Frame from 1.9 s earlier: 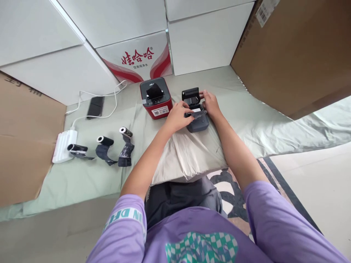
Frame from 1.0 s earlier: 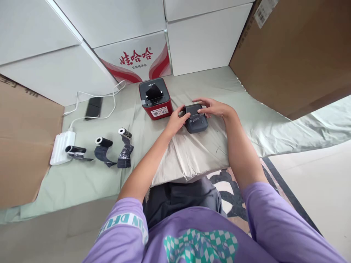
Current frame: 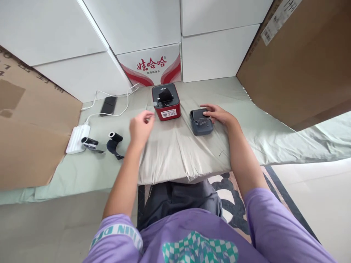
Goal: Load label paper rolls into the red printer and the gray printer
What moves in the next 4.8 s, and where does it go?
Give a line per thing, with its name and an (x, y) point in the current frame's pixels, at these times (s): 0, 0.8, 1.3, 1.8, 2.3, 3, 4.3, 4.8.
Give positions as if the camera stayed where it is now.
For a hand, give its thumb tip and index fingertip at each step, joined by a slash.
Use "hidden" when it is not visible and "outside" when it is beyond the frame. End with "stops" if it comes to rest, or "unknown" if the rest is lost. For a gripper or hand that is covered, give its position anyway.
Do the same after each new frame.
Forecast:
left hand: (151, 118)/(153, 116) (139, 130)/(138, 126) (138, 132)/(140, 124) (138, 131)/(139, 122) (138, 131)/(139, 123) (135, 126)/(134, 120) (155, 106)/(155, 96) (159, 98)/(162, 95)

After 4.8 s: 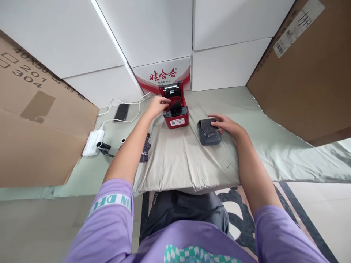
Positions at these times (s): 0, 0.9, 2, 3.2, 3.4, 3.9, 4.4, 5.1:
black label roll: (123, 144) (123, 144) (112, 120) (158, 103) (160, 99) (167, 102) (167, 105) (165, 107)
white label roll with dark tail: (174, 107) hidden hidden (115, 136) stops
right hand: (210, 124)/(207, 117) (210, 124)/(207, 117) (210, 124)/(207, 117) (212, 103)/(210, 101) (190, 96)/(188, 91) (181, 106)/(179, 105) (179, 106)/(177, 107) (179, 111)/(179, 115)

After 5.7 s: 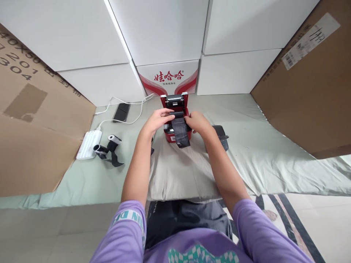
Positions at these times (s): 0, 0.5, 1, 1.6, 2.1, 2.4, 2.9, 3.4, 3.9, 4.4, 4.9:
black label roll: (177, 115) (176, 115) (176, 118) (176, 120) (177, 124) (176, 124) (176, 124) (177, 123) (179, 120) (178, 120) hidden
left hand: (176, 117)/(174, 113) (174, 118)/(172, 112) (165, 114)/(162, 109) (167, 116)/(167, 111) (167, 114)/(168, 112) (164, 114)/(168, 111) (169, 116)/(173, 115) (174, 119)/(178, 118) (171, 120)/(175, 119) (173, 106)/(173, 98) (168, 118)/(172, 116)
right hand: (186, 117)/(184, 121) (182, 117)/(178, 112) (182, 118)/(178, 114) (176, 117)/(177, 115) (179, 114)/(178, 116) (190, 102)/(184, 102) (181, 99)/(183, 92) (185, 98)/(185, 92) (183, 98)/(183, 89) (183, 97)/(184, 89) (184, 114)/(183, 107)

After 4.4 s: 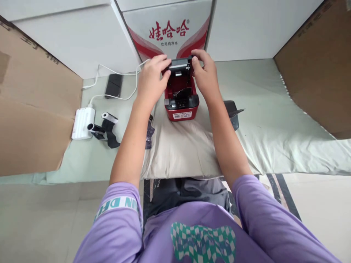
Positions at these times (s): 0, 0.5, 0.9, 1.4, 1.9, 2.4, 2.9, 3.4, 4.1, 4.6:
gray portable printer: (233, 115) (233, 115) (233, 115) (233, 115) (233, 115) (233, 115) (225, 117) stops
left hand: (175, 72)/(175, 61) (169, 90)/(174, 88) (171, 93)/(165, 79) (171, 94)/(168, 79) (171, 93)/(167, 82) (163, 110)/(163, 106) (208, 125)/(214, 111) (205, 125)/(210, 113) stops
right hand: (189, 58)/(190, 47) (189, 85)/(188, 76) (187, 88)/(187, 79) (189, 90)/(188, 79) unknown

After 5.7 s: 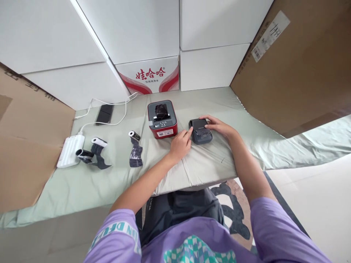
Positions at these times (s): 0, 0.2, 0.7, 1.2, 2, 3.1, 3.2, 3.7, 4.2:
gray portable printer: (201, 131) (201, 131) (200, 131) (200, 130) (200, 130) (178, 133) (170, 137) (167, 140) (167, 140)
red label printer: (162, 120) (162, 120) (162, 120) (163, 119) (150, 100) stops
left hand: (187, 138)/(192, 128) (188, 138)/(194, 127) (187, 140)/(194, 129) (156, 119)/(155, 112) (144, 99)/(144, 95) (179, 151)/(169, 123) (172, 155)/(162, 127) (168, 156)/(160, 135) (168, 156)/(161, 137)
right hand: (205, 127)/(199, 119) (205, 127)/(199, 119) (206, 125)/(199, 118) (165, 129)/(174, 112) (148, 106)/(156, 96) (181, 133)/(178, 123) (176, 136)/(175, 125) (173, 139)/(174, 128) (173, 140)/(174, 127)

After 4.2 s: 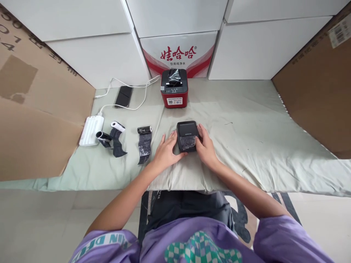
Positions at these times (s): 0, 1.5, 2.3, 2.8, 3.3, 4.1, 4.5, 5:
gray portable printer: (188, 136) (187, 133) (187, 127) (187, 126) (187, 130) (187, 135) stops
dark label roll with printed tail: (144, 131) (144, 131) (144, 131) (143, 131) (171, 110) (184, 127) (187, 128) (187, 128)
white label roll with dark tail: hidden (185, 128) (138, 106) (140, 112) (142, 117) stops
right hand: (194, 137)/(197, 123) (189, 129)/(187, 125) (143, 105)/(134, 98) (141, 127)/(140, 124) (172, 118)/(167, 113) (187, 126)/(183, 125) (192, 109)/(187, 108) (193, 129)/(193, 124)

